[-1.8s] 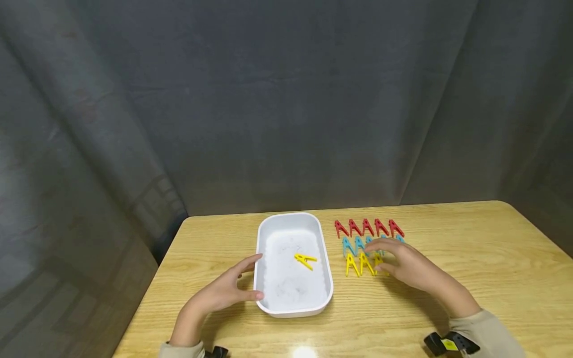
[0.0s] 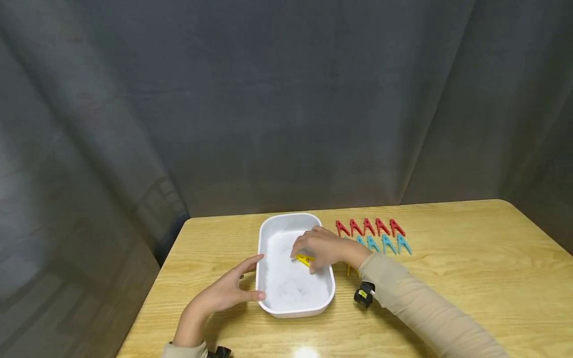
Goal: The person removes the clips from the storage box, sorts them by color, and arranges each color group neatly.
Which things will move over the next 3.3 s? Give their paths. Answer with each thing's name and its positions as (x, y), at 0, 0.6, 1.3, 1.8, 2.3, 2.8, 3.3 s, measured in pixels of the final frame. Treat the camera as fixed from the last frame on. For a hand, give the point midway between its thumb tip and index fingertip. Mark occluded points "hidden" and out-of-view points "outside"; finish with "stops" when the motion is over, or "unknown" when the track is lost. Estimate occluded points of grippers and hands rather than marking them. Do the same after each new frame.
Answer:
yellow plastic clip: (304, 261) (305, 260) (304, 260) (304, 260) (302, 258) (297, 248) (311, 240)
right hand: (304, 269) (305, 269) (304, 269) (305, 268) (303, 266) (300, 253) (309, 245)

